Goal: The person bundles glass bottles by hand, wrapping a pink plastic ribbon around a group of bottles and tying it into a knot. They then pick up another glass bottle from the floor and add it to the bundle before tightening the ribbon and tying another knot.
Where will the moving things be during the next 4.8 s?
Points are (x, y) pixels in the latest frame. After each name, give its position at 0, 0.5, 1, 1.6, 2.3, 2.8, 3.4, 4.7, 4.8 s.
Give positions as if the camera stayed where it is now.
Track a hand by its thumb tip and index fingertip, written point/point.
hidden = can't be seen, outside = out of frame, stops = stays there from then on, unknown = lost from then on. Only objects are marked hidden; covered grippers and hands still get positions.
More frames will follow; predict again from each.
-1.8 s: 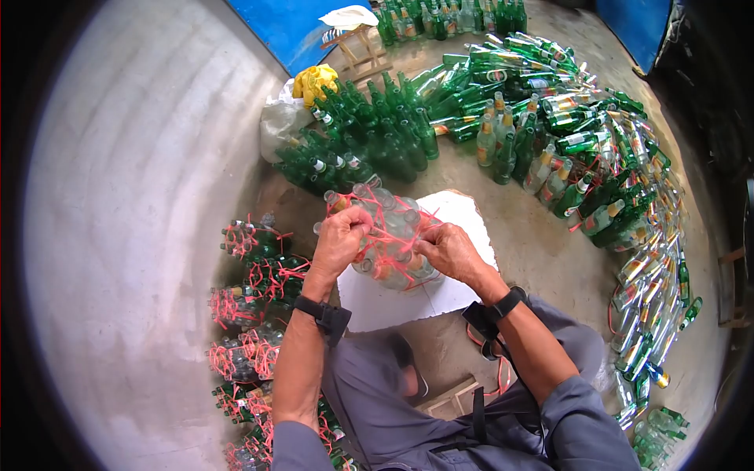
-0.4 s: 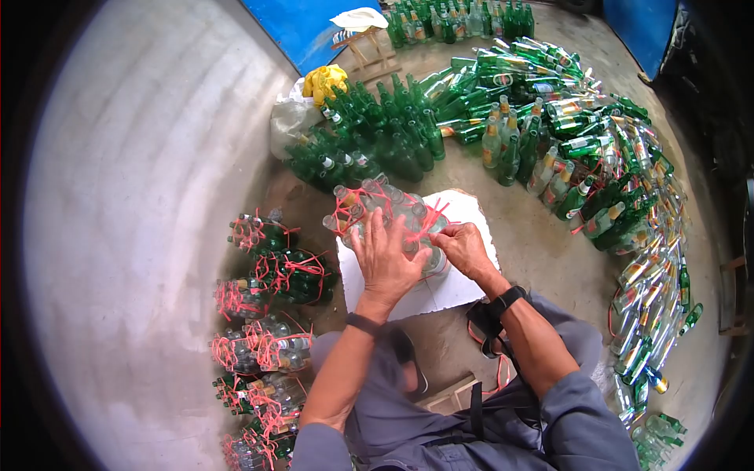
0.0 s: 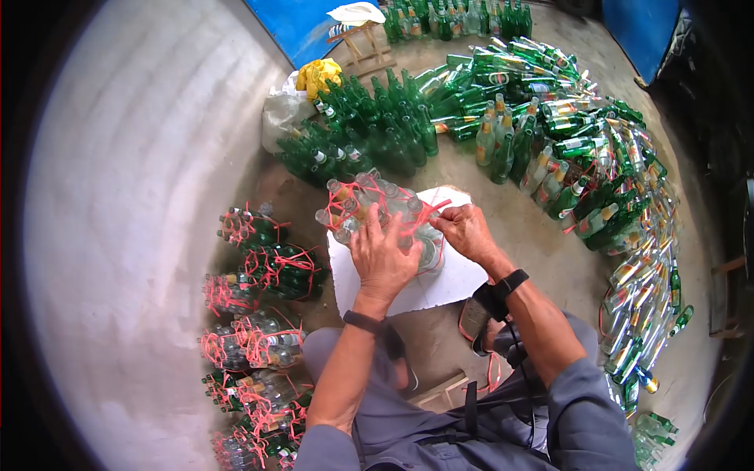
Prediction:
bundle of clear glass bottles: (383, 224) (370, 220) (366, 217) (372, 222) stops
pink plastic ribbon: (424, 217) (404, 210) (416, 201) (422, 218) (426, 216) (425, 219) stops
left hand: (416, 246)/(398, 215) (411, 243)/(393, 215) (411, 243)/(387, 209) (408, 251)/(391, 216) (424, 224)/(407, 211) (415, 246)/(419, 236) (437, 255)/(438, 245) (438, 259)/(440, 251) (438, 260)/(440, 255)
right hand: (434, 221)/(439, 224) (413, 204)/(419, 201) (407, 194)/(418, 189) (419, 206)/(425, 218) (422, 206)/(423, 219) (424, 205)/(434, 217) (426, 209)/(435, 219) (418, 188)/(422, 197) (413, 187)/(418, 197)

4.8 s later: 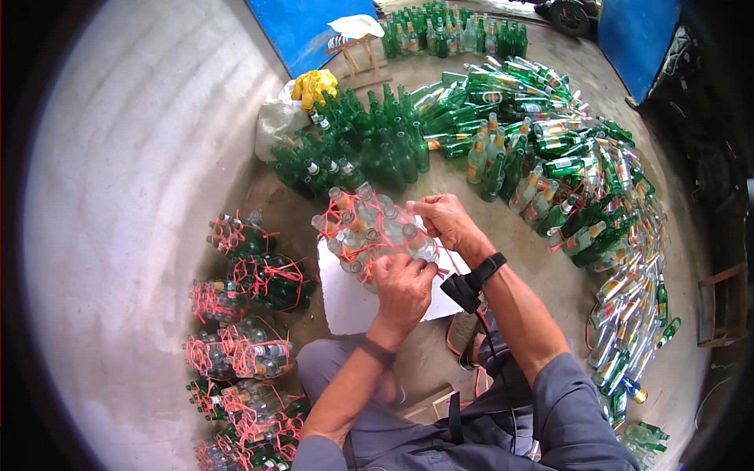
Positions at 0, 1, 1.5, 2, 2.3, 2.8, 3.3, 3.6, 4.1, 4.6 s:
pink plastic ribbon: (418, 238) (428, 229) (442, 237) (441, 243) (443, 241) (441, 245) (438, 249) (424, 251) (398, 236) (401, 228)
left hand: (431, 275)/(433, 270) (424, 273)/(430, 261) (431, 242)/(435, 235) (435, 245)/(436, 246) (438, 247)/(437, 242) (431, 251)/(432, 254) (430, 258)/(434, 247) (402, 264)/(386, 234) (401, 263)/(369, 227) (399, 263)/(366, 225)
right hand: (409, 203)/(413, 213) (437, 210)/(442, 216) (448, 223)/(450, 232) (441, 240)/(450, 250) (446, 239)/(451, 250) (447, 236)/(444, 234) (450, 251)/(455, 255) (444, 251)/(456, 253) (407, 231)/(420, 231) (406, 217)/(410, 217)

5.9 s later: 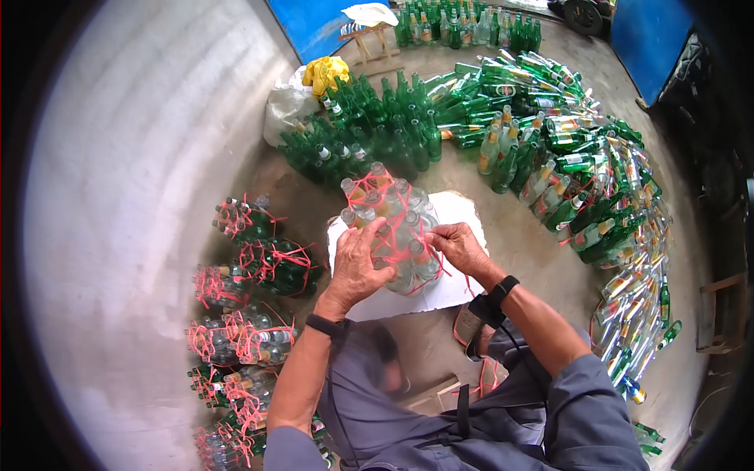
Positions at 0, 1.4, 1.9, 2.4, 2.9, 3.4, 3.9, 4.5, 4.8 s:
bundle of clear glass bottles: (392, 231) (397, 229) (398, 230) (399, 231) (398, 233) (397, 237) (399, 239) (405, 238) (408, 241)
pink plastic ribbon: (422, 241) (417, 240) (414, 239) (415, 239) (436, 252) (463, 237) (478, 237) (513, 234) (538, 211)
left hand: (393, 270)/(383, 221) (395, 243)/(404, 232) (403, 238)/(404, 232) (404, 238)/(403, 232) (406, 236)/(398, 236) (402, 226)/(393, 231) (403, 226)/(396, 222) (400, 223)/(401, 215) (397, 224)/(400, 233)
right hand: (427, 238)/(425, 241) (419, 234)/(423, 240) (411, 239)/(425, 245) (407, 239)/(429, 248) (449, 260)/(457, 265) (487, 243)/(489, 251) (516, 243)/(523, 244) (586, 243)/(586, 248) (614, 197)/(616, 198)

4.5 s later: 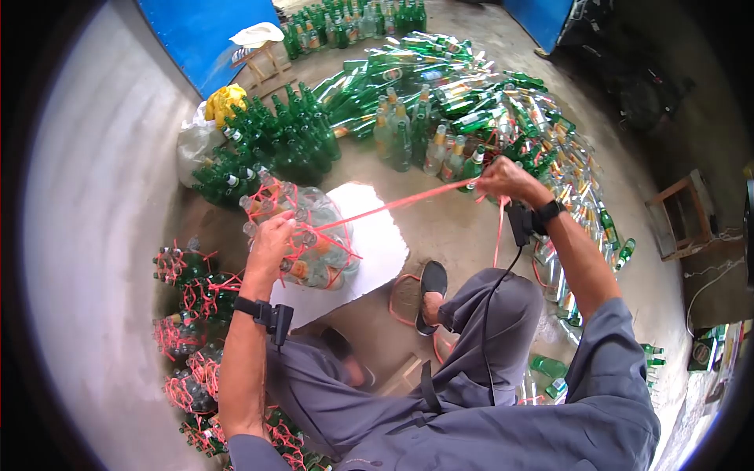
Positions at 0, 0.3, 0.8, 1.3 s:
pink plastic ribbon: (403, 201) (409, 171) (443, 220) (481, 251)
left hand: (291, 221)/(294, 215) (290, 223)/(297, 231) (289, 224)/(294, 216) (287, 225)/(293, 215)
right hand: (480, 187)/(483, 192) (484, 133)/(489, 134) (564, 222)/(569, 229) (618, 257)/(596, 274)

